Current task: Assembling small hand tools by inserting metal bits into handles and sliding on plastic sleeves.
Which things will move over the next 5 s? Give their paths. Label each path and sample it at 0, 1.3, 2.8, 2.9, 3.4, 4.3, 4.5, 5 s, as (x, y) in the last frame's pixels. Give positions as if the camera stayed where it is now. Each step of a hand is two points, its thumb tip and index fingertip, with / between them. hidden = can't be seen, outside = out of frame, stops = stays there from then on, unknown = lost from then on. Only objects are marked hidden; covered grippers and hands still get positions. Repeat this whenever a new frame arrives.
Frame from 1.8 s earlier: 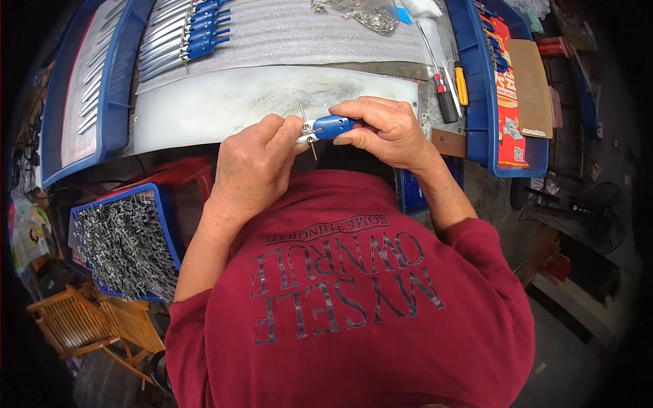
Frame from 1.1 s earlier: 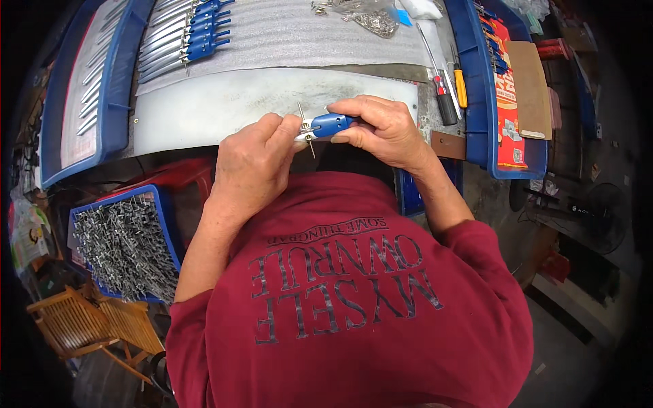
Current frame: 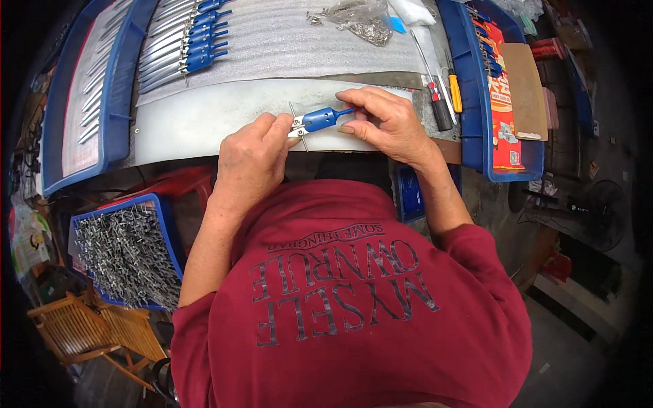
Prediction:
metal drawing compass with blue plastic head: (309, 122) (305, 107) stops
left hand: (290, 138)/(289, 123) (289, 124)/(284, 107) stops
right hand: (345, 129)/(340, 99) (385, 33)/(382, 22) (338, 49)/(339, 53) (335, 66)/(335, 69) (327, 94)/(325, 91) (332, 98)/(328, 91) (334, 100)/(333, 89) (321, 96)/(324, 95)

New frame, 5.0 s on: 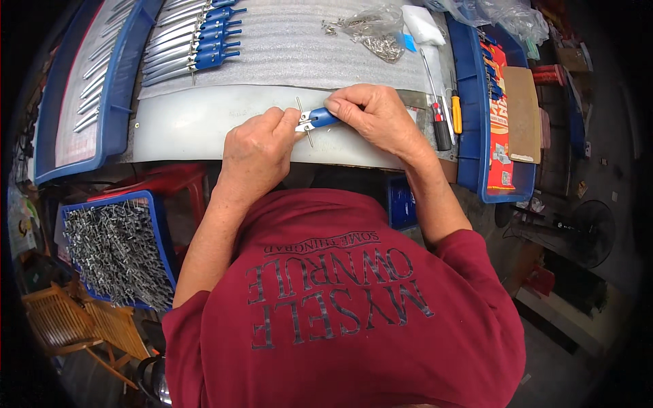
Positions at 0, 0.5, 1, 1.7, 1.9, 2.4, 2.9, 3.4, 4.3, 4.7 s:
left hand: (295, 133)/(294, 118) (290, 134)/(294, 118) (297, 132)/(294, 121) (295, 133)/(293, 119) (293, 132)/(295, 118) (293, 134)/(296, 117) (296, 131)/(294, 121) (296, 132)/(294, 120) (305, 143)/(301, 127) (305, 142)/(302, 125)
right hand: (331, 108)/(332, 107) (334, 107)/(336, 105) (361, 41)/(363, 42) (355, 86)/(359, 91) (348, 111)/(353, 110) (344, 113)/(347, 110) (345, 114)/(347, 112) (344, 111)/(354, 106) (341, 117)/(334, 114) (342, 113)/(334, 112)

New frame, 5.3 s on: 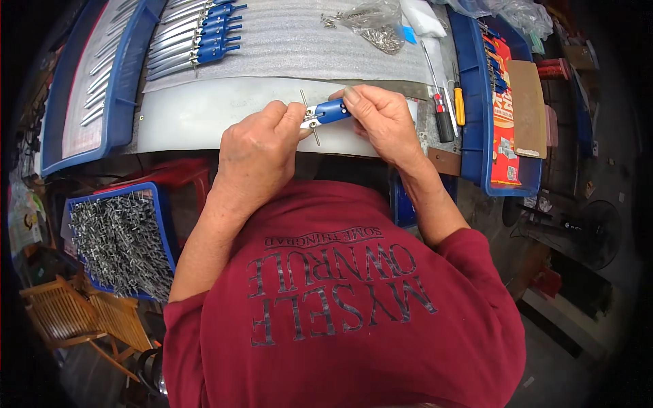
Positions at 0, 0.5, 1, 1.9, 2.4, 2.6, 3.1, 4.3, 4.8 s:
metal drawing compass with blue plastic head: (320, 114) (321, 119) (319, 120) (320, 125) stops
left hand: (298, 129)/(298, 115) (295, 137)/(301, 115) (300, 135)/(298, 121) (300, 142)/(298, 125) (301, 143)/(301, 124) (302, 139)/(301, 124) (301, 145)/(301, 126) stops
right hand: (343, 98)/(331, 101) (339, 107)/(334, 110) (340, 101)/(334, 110) (336, 118)/(335, 118) (337, 123)/(338, 123) (336, 115)/(337, 119) (333, 123)/(336, 124) (340, 127)/(337, 125) (334, 120)/(335, 122)

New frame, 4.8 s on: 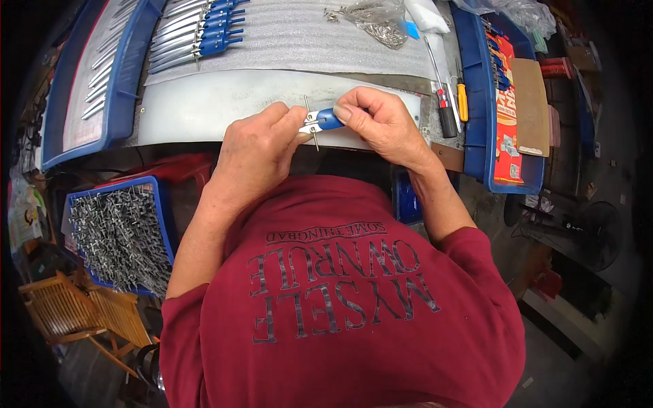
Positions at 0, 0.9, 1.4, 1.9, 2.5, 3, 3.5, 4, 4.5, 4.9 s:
metal drawing compass with blue plastic head: (322, 120) (319, 113) (317, 110) (314, 108) (314, 110) (313, 110) (313, 112) (312, 108) (249, 75) outside
left hand: (302, 137)/(304, 120) (300, 131)/(298, 113) (296, 128)/(295, 109) (287, 126)/(292, 104) (289, 129)/(293, 106) (293, 129)/(294, 109) (293, 130)/(294, 111) (285, 127)/(289, 107) (234, 98)/(230, 77) (213, 15)/(207, 3)
right hand: (336, 113)/(337, 116) (346, 95)/(333, 107) (367, 81)/(346, 97) (369, 80)/(350, 97) (356, 93)/(353, 102) (356, 94)/(353, 101) (357, 94)/(352, 100) (366, 86)/(354, 91) (370, 87)/(361, 91) (364, 94)/(359, 96)

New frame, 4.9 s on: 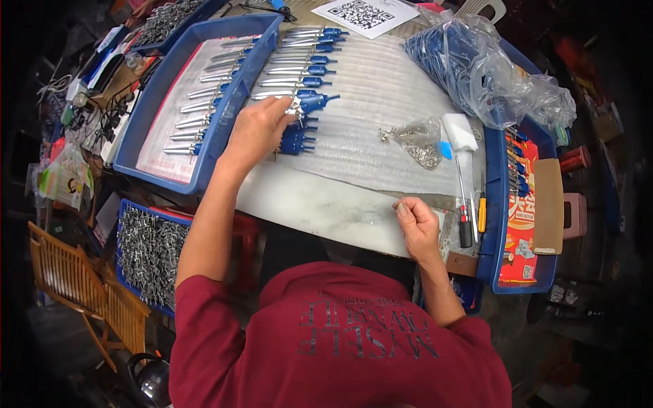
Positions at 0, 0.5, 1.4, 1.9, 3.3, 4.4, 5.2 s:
metal drawing compass with blue plastic head: (304, 104) (311, 56) (316, 48) (315, 49) hidden hidden hidden
left hand: (293, 117)/(290, 105) (300, 62)/(301, 53) (304, 52)/(305, 44) (303, 52)/(307, 43) (141, 241)/(136, 237) (160, 293)/(160, 293) (137, 273)/(134, 265)

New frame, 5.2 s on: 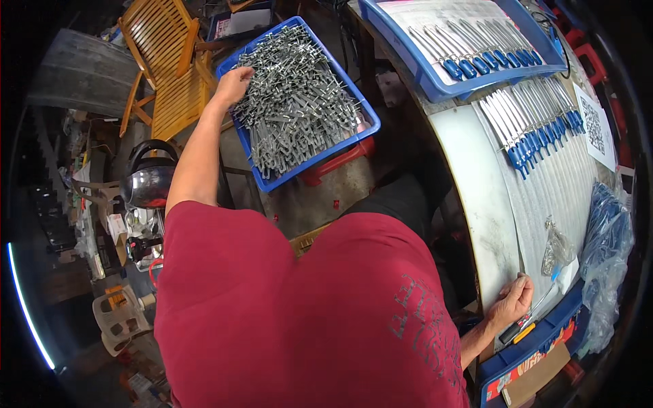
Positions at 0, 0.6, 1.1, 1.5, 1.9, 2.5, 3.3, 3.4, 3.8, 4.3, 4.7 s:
bare metal compass legs with threaded crossbar: hidden hidden (243, 68) (232, 47) (421, 93) (504, 228) (504, 236) (503, 235) (501, 249) (499, 254) (497, 257)
left hand: (248, 80)/(252, 72) (247, 88)/(259, 78) (247, 77)/(244, 67) (240, 48)/(240, 45) (417, 96)/(427, 87) (508, 228)/(511, 224) (509, 236)/(509, 233) (507, 234)/(508, 232) (504, 246)/(504, 244) stops
right hand: (523, 280)/(519, 275) (523, 280)/(519, 276) (522, 280)/(520, 274) (522, 280)/(519, 274) (513, 271)/(514, 263) (488, 248)/(489, 248) (486, 254)/(471, 257) (486, 254)/(470, 255) (515, 258)/(512, 248) (511, 256)/(505, 252) (508, 259)/(501, 257)

